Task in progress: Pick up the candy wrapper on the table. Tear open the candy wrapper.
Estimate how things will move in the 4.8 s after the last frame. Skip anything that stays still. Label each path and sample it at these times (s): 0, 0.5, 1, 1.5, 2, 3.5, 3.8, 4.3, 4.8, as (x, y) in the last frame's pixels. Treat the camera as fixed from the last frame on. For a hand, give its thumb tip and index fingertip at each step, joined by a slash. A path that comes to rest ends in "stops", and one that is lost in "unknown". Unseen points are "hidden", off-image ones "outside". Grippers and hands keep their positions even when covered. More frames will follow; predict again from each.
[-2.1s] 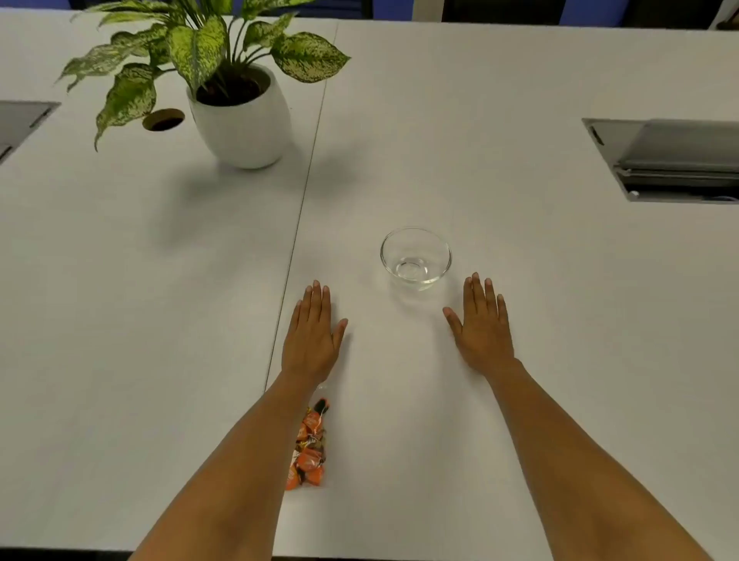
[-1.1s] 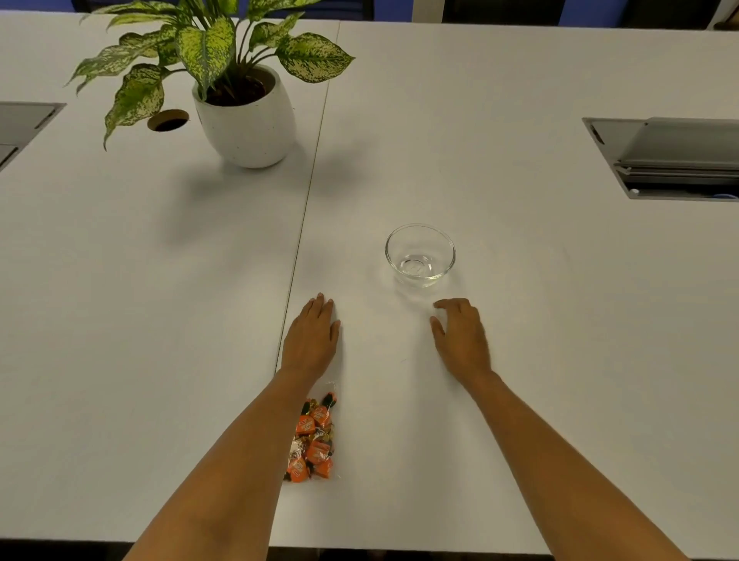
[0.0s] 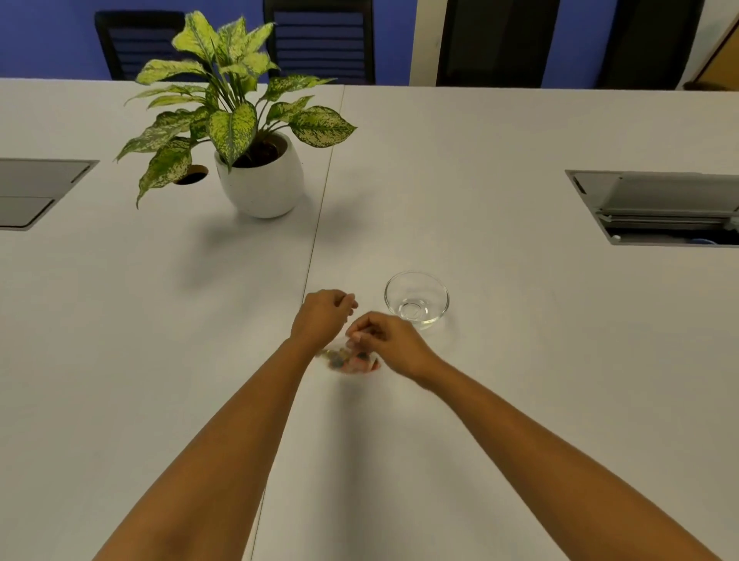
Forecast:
clear plastic candy bag: (349, 353) (390, 290) (397, 266) (408, 252) (414, 252) (415, 263) (407, 261) (410, 269) (412, 265)
bunch of orange and gold wrapped candies: (350, 360) (391, 296) (395, 273) (406, 264) (413, 266) (414, 271) (407, 270) (409, 279) (409, 272)
left hand: (350, 295)/(354, 307) (383, 262)/(382, 267) (398, 249)/(395, 247) (419, 236)/(410, 237) (411, 237)/(408, 236) (408, 231)/(409, 232) (403, 239)/(405, 239) (412, 259)/(410, 258) (397, 248)/(393, 251)
right hand: (358, 336)/(350, 334) (403, 256)/(394, 250) (420, 226)/(424, 224) (418, 227)/(415, 231) (421, 230)/(417, 232) (423, 223)/(423, 225) (418, 243)/(417, 248) (421, 245)/(415, 249) (442, 246)/(439, 247)

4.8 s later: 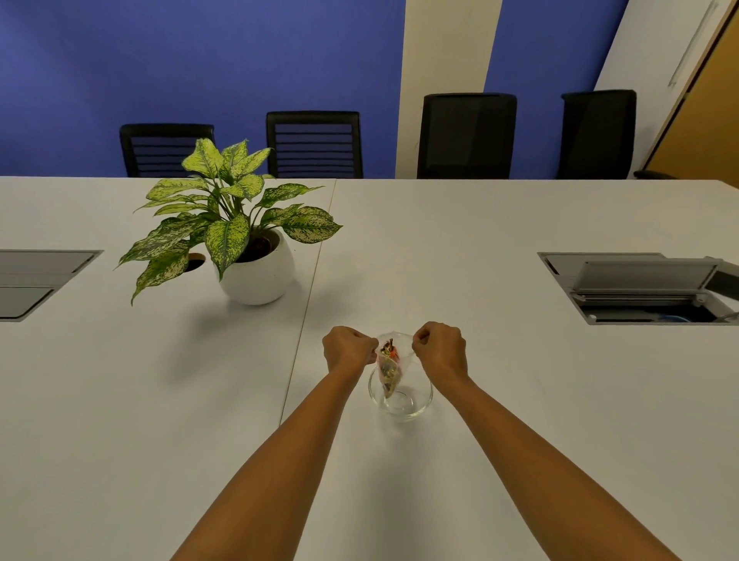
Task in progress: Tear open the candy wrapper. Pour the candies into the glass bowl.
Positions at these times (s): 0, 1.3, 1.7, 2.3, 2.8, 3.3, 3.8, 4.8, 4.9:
clear plastic candy bag: (393, 361) (395, 368) (392, 366) (408, 347) (414, 360) (411, 366) (407, 361) stops
bunch of orange and gold wrapped candies: (389, 368) (394, 374) (390, 373) (410, 352) (419, 363) (417, 372) (404, 389) (399, 395) (399, 395)
left hand: (377, 344)/(374, 347) (400, 318)/(393, 338) (387, 325)/(390, 332) (389, 318)/(397, 316) (377, 343)/(375, 344) (381, 364)/(374, 364) (382, 372)/(377, 373) (372, 329)/(375, 328) (370, 331)/(375, 328)
right hand: (421, 341)/(418, 341) (406, 332)/(405, 336) (397, 338)/(395, 339) (429, 346)/(415, 346) (440, 342)/(435, 339) (439, 350)/(435, 342) (431, 347)/(428, 337) (441, 328)/(436, 330) (441, 332)/(436, 333)

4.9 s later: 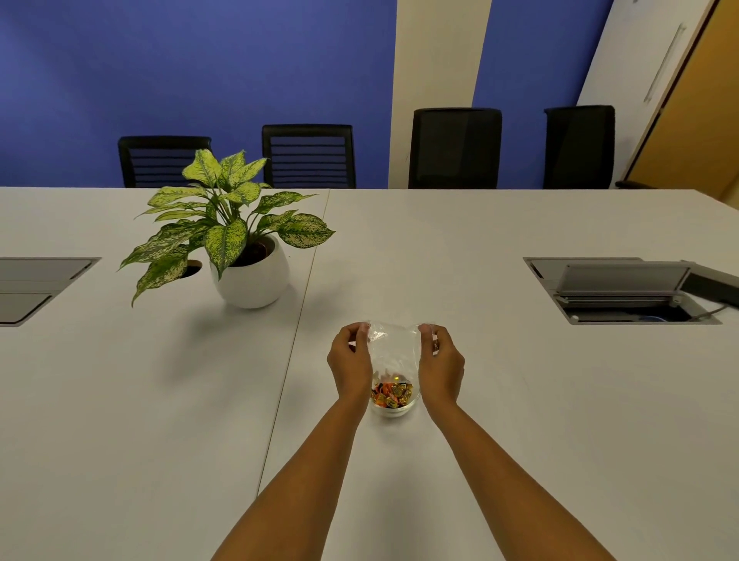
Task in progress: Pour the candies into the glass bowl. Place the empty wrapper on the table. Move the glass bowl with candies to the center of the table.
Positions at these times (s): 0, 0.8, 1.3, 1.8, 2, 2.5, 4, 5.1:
clear plastic candy bag: (394, 350) (361, 426) (323, 505) (312, 539) (315, 539) (312, 548) (312, 548) hidden
small glass bowl: (393, 390) (393, 390) (393, 390) (393, 390) (393, 390) (393, 390) (361, 327) (312, 314)
bunch of orange and gold wrapped candies: (393, 393) (393, 393) (393, 393) (393, 393) (393, 393) (393, 393) (361, 330) (312, 317)
left hand: (361, 327)/(365, 324) (317, 408)/(323, 402) (263, 507)/(273, 480) (251, 541)/(257, 517) (252, 534)/(254, 516) (306, 418)/(302, 402) (358, 356)/(340, 310) (310, 334)/(297, 305)
right hand: (427, 326)/(423, 329) (391, 407)/(390, 409) (352, 497)/(349, 497) (340, 531)/(341, 517) (333, 531)/(344, 507) (373, 422)/(388, 400) (361, 357)/(384, 307) (311, 335)/(330, 299)

